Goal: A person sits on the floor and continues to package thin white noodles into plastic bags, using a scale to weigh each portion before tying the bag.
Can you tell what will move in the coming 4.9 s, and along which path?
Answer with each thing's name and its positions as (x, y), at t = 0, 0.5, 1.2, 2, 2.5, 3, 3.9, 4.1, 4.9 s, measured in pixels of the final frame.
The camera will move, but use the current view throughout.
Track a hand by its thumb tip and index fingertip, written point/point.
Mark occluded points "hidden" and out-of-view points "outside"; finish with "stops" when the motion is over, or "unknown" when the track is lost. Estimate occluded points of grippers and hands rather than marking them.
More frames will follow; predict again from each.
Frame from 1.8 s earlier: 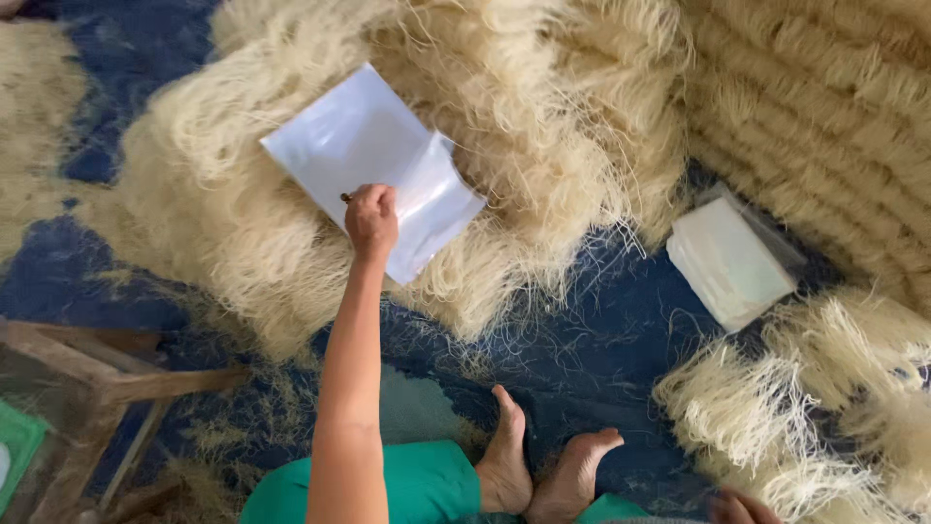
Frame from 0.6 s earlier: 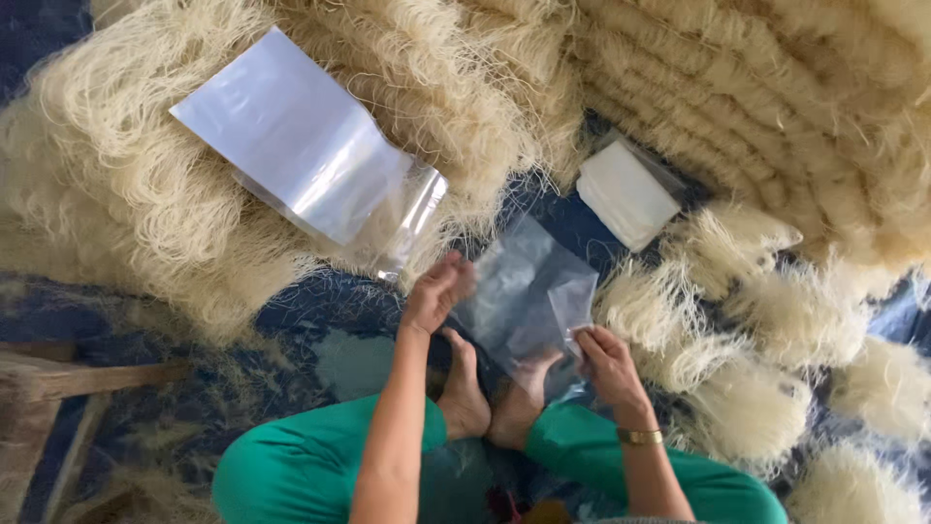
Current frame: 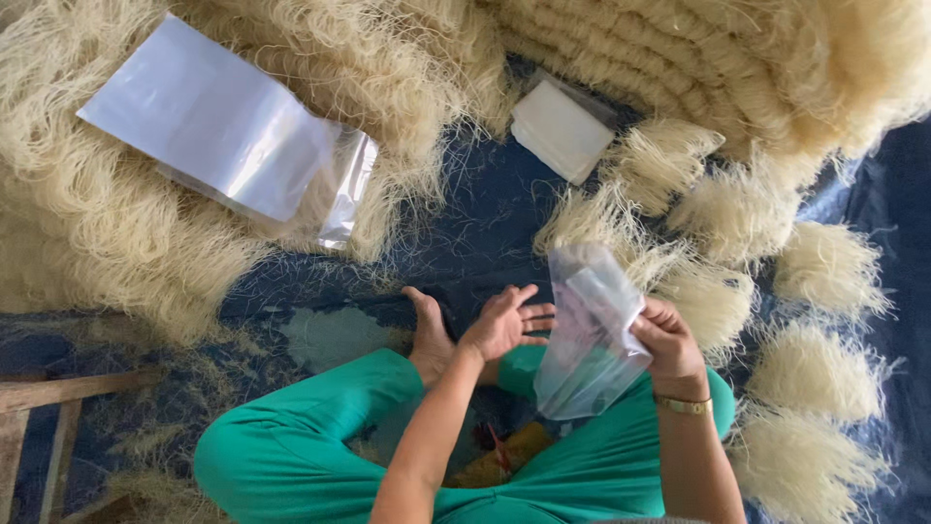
clear plastic bag: (589, 332) (484, 362) (427, 281) (428, 275) stops
bundle of white noodles: (604, 233) (604, 233) (604, 233) (604, 233) (604, 233) (604, 233) (604, 233) (604, 233) (563, 251)
left hand: (512, 292)/(538, 289) (524, 315)/(500, 315) (369, 225)/(354, 240) (477, 297)/(463, 294) (446, 293)/(443, 299) (443, 312)/(449, 277) (509, 243)/(502, 233) (576, 214)/(535, 208) (546, 258)/(517, 241)
right hand: (631, 330)/(624, 323) (504, 355)/(497, 351) (483, 292)/(481, 297) (471, 283)/(463, 288) (482, 299)/(478, 303) (453, 308)/(452, 307) (592, 266)/(595, 266) (633, 271)/(662, 285) (621, 250)/(617, 269)

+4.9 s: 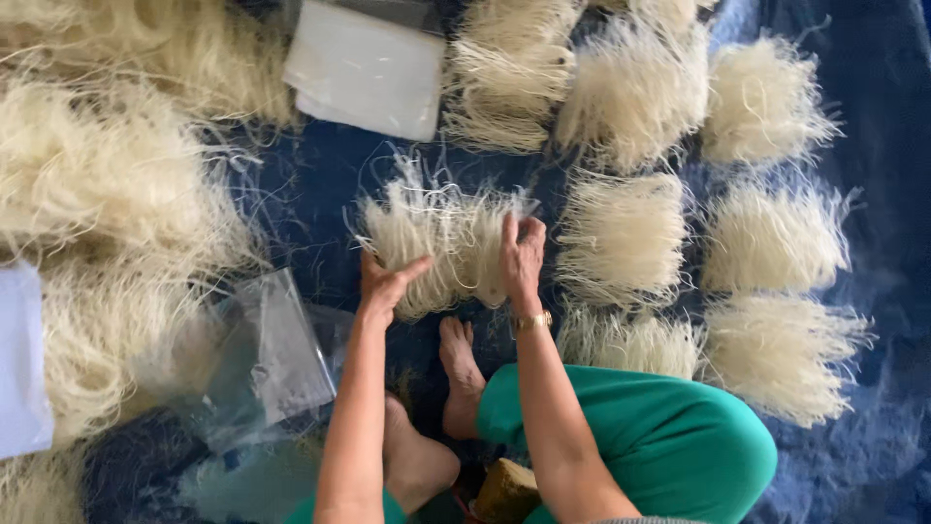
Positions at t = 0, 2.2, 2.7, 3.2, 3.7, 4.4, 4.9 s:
bundle of white noodles: (444, 247) (434, 243) (432, 245) (433, 247) (427, 250) (422, 380) (415, 412)
flat clear plastic bag: (233, 364) hidden outside stops
right hand: (510, 221)/(517, 234) (432, 252)/(481, 218) (432, 249)/(488, 210) (460, 259)/(487, 222) (421, 252)/(487, 213) (441, 441)/(400, 353) (419, 478)/(376, 388)

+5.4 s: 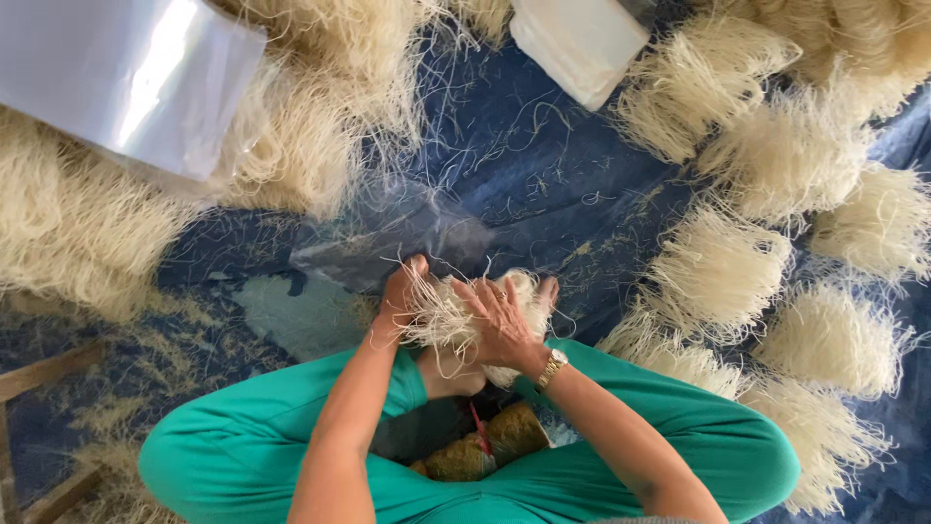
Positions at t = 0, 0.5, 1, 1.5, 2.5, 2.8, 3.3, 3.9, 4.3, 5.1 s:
clear plastic bag: (393, 240) (374, 237) (393, 217) (387, 213) (382, 206) (369, 202) (387, 213) (397, 217) (400, 222) (402, 224)
bundle of white noodles: (473, 317) (473, 304) (474, 290) (466, 282) (469, 278) (471, 283) (474, 289) (469, 292) (472, 284) (466, 281)
left hand: (438, 278)/(435, 278) (430, 266)/(418, 259) (406, 266)/(442, 229) (398, 267)/(402, 261) (397, 256)/(390, 240) (414, 255)/(417, 228) (436, 293)/(448, 278) (442, 329)/(431, 299) (433, 302)/(431, 303) (469, 308)/(443, 300)
right hand: (460, 364)/(452, 287) (457, 345)/(444, 278) (451, 332)/(430, 276) (451, 304)/(437, 245) (450, 289)/(420, 241) (449, 295)/(425, 257) (441, 290)/(462, 284) (434, 292)/(468, 266) (445, 316)/(454, 272) (460, 302)/(461, 276)

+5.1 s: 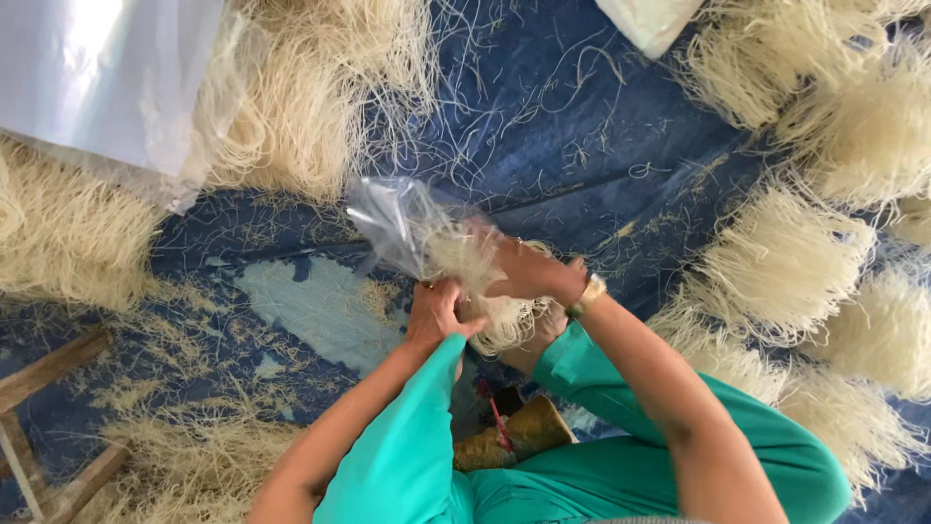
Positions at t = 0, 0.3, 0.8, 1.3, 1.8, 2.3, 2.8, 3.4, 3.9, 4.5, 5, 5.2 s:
clear plastic bag: (415, 230) (416, 231) (405, 232) (398, 224) (399, 226) (390, 213) (394, 210) (385, 210) (386, 208) (378, 207) (391, 208) (387, 204)
bundle of white noodles: (487, 284) (488, 280) (483, 273) (477, 264) (478, 262) (475, 251) (474, 249) (474, 249) (478, 253) (487, 249) (486, 247) (492, 252)
left hand: (490, 317)/(461, 301) (494, 317)/(457, 315) (476, 310)/(445, 312) (473, 311)/(451, 284) (467, 325)/(464, 306) (485, 293)/(481, 283) (494, 298)/(509, 290) (485, 287)/(496, 272) (481, 283)/(477, 282) (445, 261)/(440, 252) (483, 260)/(475, 265) (472, 247)/(465, 252)
right hand: (480, 311)/(482, 274) (492, 304)/(494, 268) (501, 276)/(502, 252) (482, 325)/(507, 238) (507, 265)/(506, 242) (512, 272)/(509, 235) (528, 246)/(519, 228) (479, 309)/(507, 221) (467, 265)/(503, 167) (474, 304)/(485, 228) (477, 289)/(475, 239) (477, 289)/(470, 247)

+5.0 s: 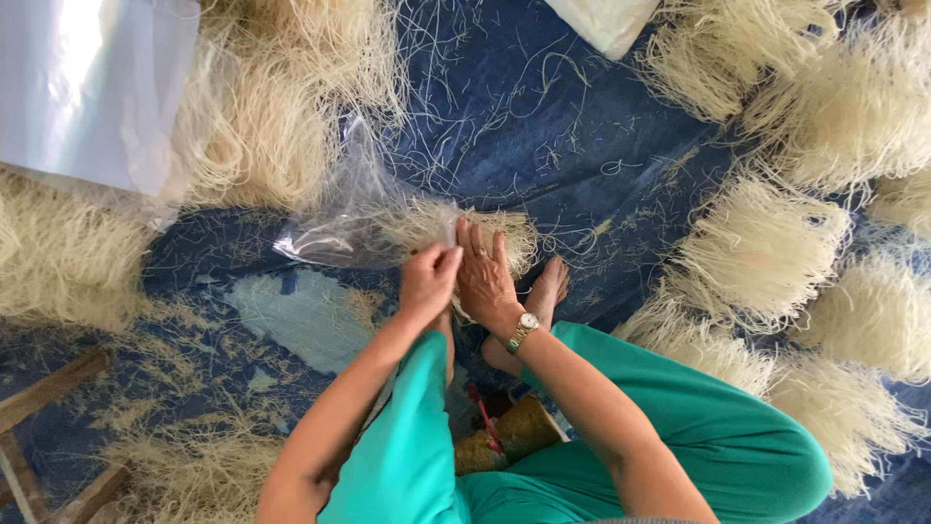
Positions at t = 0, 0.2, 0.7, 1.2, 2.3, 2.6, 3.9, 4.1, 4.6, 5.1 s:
clear plastic bag: (371, 215) (365, 211) (383, 235) (388, 227) (371, 237) (372, 244) (382, 258) (379, 251) (369, 254) (368, 255)
bundle of white noodles: (465, 247) (471, 251) (459, 254) (453, 265) (455, 242) (450, 248) (417, 259) (429, 258) (426, 259) (412, 256)
left hand: (463, 259)/(458, 265) (450, 247)/(444, 253) (482, 327)/(456, 310) (470, 315)/(454, 306) (437, 288)/(424, 291) (434, 280)/(425, 258) (453, 274)/(457, 253) (422, 302)/(421, 287) (437, 295)/(438, 300) (450, 285)/(442, 279)
right hand: (460, 289)/(454, 240) (460, 289)/(449, 248) (458, 300)/(466, 242) (482, 274)/(497, 252) (437, 302)/(444, 248) (455, 294)/(464, 197) (446, 293)/(446, 264) (436, 294)/(440, 238) (449, 307)/(443, 240) (441, 309)/(437, 248)

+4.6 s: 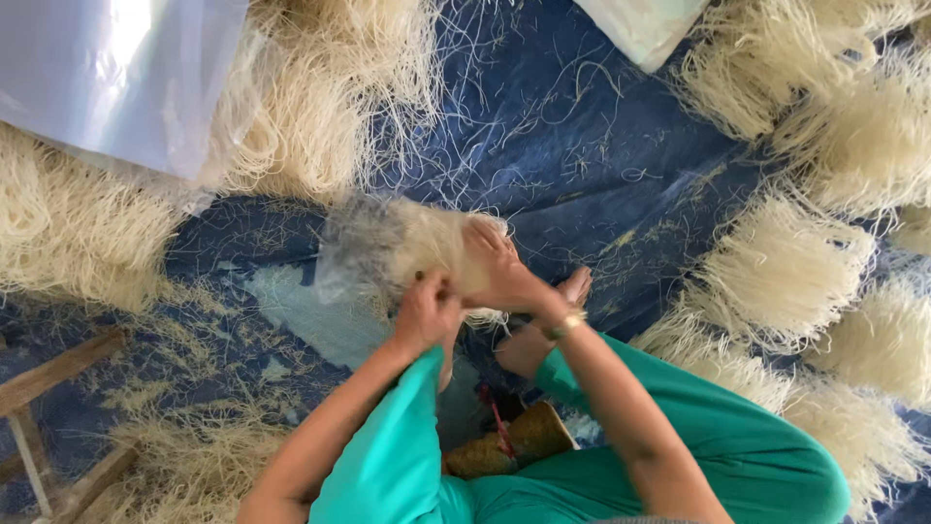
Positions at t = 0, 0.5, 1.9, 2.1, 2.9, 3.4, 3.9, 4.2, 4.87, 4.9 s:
clear plastic bag: (393, 250) (392, 250) (371, 268) (366, 267) (369, 274) (387, 267) (396, 243) (412, 250) (455, 328) (452, 325)
bundle of white noodles: (448, 259) (433, 255) (420, 282) (428, 291) (435, 301) (425, 279) (419, 261) (435, 269) (486, 314) (487, 310)
left hand: (457, 296)/(457, 300) (472, 287)/(463, 280) (454, 297)/(435, 276) (411, 292)/(398, 273) (387, 260)/(394, 268) (488, 318)/(471, 270) (465, 291)/(459, 289) (454, 329)/(440, 314) (473, 291)/(449, 283) (485, 280)/(457, 277)
right hand: (467, 309)/(466, 242) (458, 310)/(459, 249) (433, 225)/(425, 218) (424, 251)/(411, 242) (420, 278)/(406, 278) (442, 248)/(447, 239) (478, 254)/(477, 254) (494, 258)/(486, 247) (514, 331)/(503, 316) (515, 328)/(503, 312)

